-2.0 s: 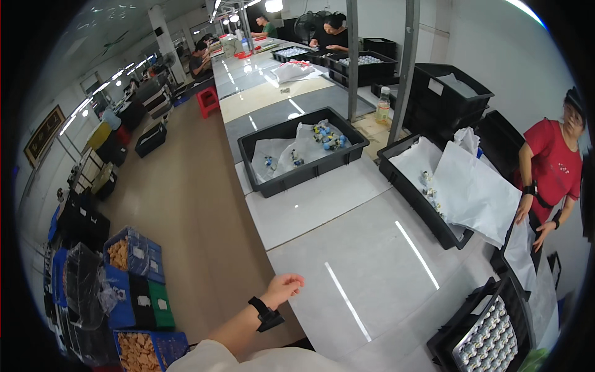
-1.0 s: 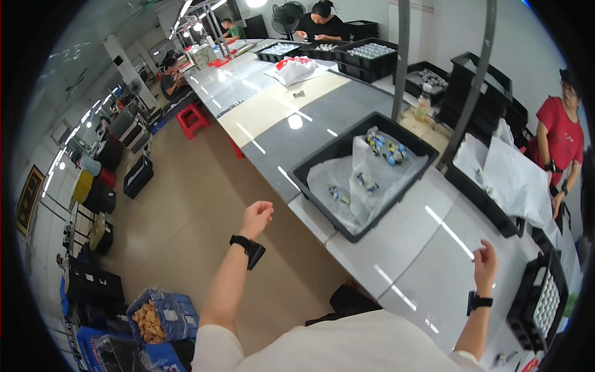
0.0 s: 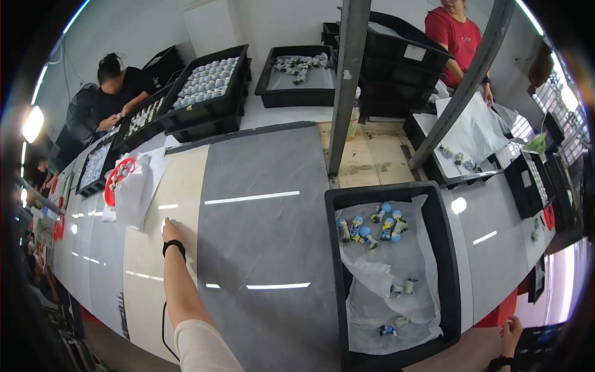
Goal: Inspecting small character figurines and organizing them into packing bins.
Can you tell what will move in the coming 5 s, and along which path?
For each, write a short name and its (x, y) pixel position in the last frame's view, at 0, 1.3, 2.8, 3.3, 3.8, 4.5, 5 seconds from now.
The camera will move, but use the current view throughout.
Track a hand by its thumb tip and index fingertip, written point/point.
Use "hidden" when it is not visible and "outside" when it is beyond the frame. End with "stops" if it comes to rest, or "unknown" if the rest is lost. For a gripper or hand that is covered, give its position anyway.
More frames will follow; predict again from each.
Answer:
left hand: (176, 227)/(166, 217) (451, 314)/(458, 301) (522, 256)/(521, 251) (521, 263)/(519, 257) (524, 262)/(522, 259) (522, 270)/(521, 273) (521, 270)/(521, 272)
right hand: (506, 326)/(509, 319) outside (524, 327)/(524, 328) (526, 285)/(525, 283) (527, 280)/(526, 282) (541, 245)/(542, 240) (544, 246)/(543, 242)

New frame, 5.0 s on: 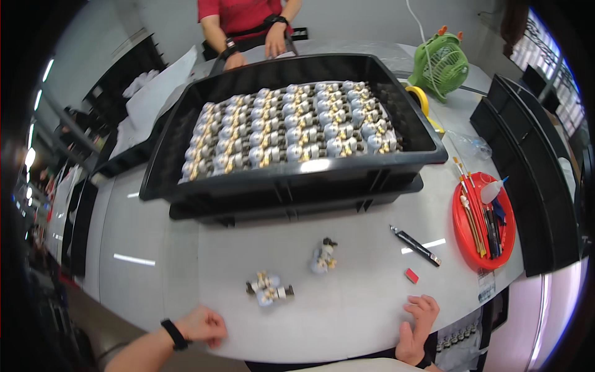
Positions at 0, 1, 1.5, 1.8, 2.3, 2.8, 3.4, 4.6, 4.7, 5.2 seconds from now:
left hand: (225, 335)/(224, 339) (255, 302)/(254, 285) (127, 202)/(138, 189) (141, 113)/(150, 102) (214, 136)/(221, 111) (230, 165)/(247, 130) (265, 146)/(268, 124) (102, 172)/(103, 169) (108, 186)/(109, 184) (124, 144)/(125, 141)
right hand: (403, 325)/(406, 312) outside unknown

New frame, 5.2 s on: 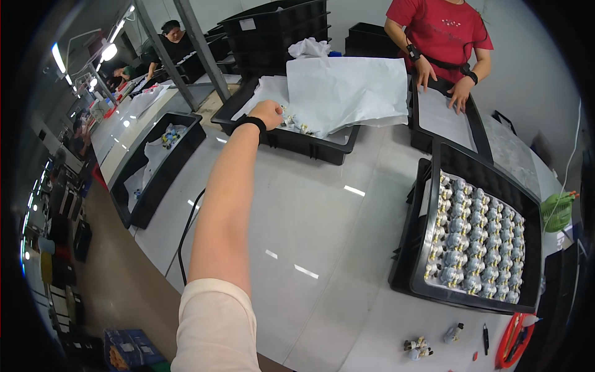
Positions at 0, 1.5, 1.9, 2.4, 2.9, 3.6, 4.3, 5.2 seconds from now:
small blue-haired figurine: (283, 112) (282, 221) (385, 363) (425, 306) (430, 313) (437, 324) stops
small blue-haired figurine: (454, 333) (454, 333) (454, 333) (454, 333) (455, 329) outside outside outside
left hand: (279, 118)/(278, 113) (282, 231)/(296, 192) (389, 364)/(393, 349) (438, 298)/(429, 294) (440, 321)/(449, 311) outside/(449, 363) outside/(448, 368) outside
right hand: outside outside outside/(449, 371) outside/(444, 371) (440, 370)/(443, 368) outside outside outside

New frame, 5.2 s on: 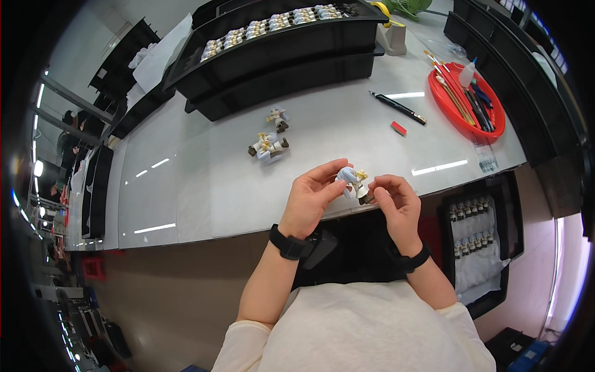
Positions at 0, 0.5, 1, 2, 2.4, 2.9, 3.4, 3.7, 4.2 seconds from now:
black tray filled with rows of figurines: (274, 35) (274, 35) (274, 35) (274, 35) (274, 35) (271, 43) (274, 49) (267, 50) (264, 54)
small blue-haired figurine: (355, 184) (442, 224) (465, 300) hidden hidden hidden hidden hidden hidden
left hand: (343, 183)/(347, 161) (370, 215)/(383, 197) (389, 214)/(399, 202) (199, 86)/(199, 74) (202, 107)/(197, 77) (211, 113)/(190, 77) (209, 114)/(196, 94) (217, 116)/(199, 96) (210, 114)/(207, 88)
right hand: (378, 192)/(377, 181) (423, 236)/(423, 213) (464, 305)/(466, 304) (415, 37)/(408, 28) (363, 12)/(358, 4) (372, 61)/(350, 28) (376, 63)/(360, 45) (372, 69)/(366, 50) (383, 67)/(374, 46)

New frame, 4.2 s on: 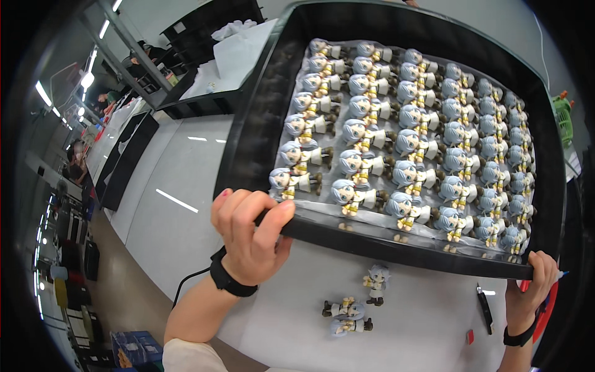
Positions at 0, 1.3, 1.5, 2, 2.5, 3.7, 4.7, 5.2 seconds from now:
black tray filled with rows of figurines: (404, 144) (439, 121) stops
small blue-haired figurine: (351, 326) (351, 326) (351, 326) (352, 332) outside (384, 368) outside outside
left hand: (279, 224)/(291, 204) (336, 317)/(361, 303) (344, 337)/(366, 330) (345, 337)/(371, 334) outside/(410, 371) (362, 371)/(381, 353) outside/(382, 352) outside
right hand: (520, 267)/(536, 255) (441, 371)/(463, 352) outside outside/(384, 371) outside outside/(405, 371) outside outside

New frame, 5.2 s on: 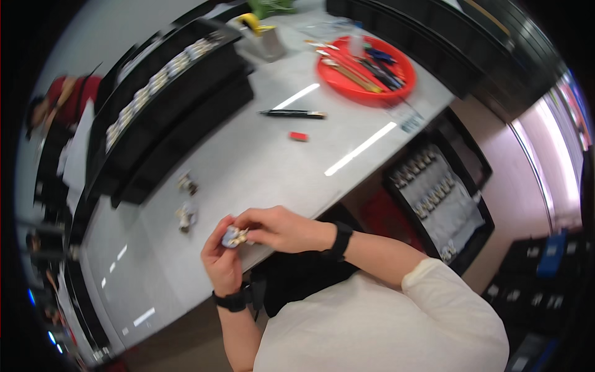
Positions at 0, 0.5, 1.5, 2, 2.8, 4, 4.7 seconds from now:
small blue-haired figurine: (236, 237) (458, 201) hidden hidden hidden hidden hidden
small blue-haired figurine: (186, 218) (186, 218) (186, 218) (203, 213) (234, 205) (238, 201) (238, 202)
left hand: (236, 244)/(225, 223) (227, 235)/(223, 218) (245, 234)/(242, 218) (205, 207)/(200, 189) (220, 204)/(225, 190) (222, 208)/(227, 192) (230, 212)/(224, 191)
right hand: (252, 236)/(241, 226) (457, 209)/(461, 196) (439, 177)/(439, 169) (269, 207)/(263, 198) (255, 210)/(250, 198) (259, 212)/(255, 184) (260, 213)/(254, 187)

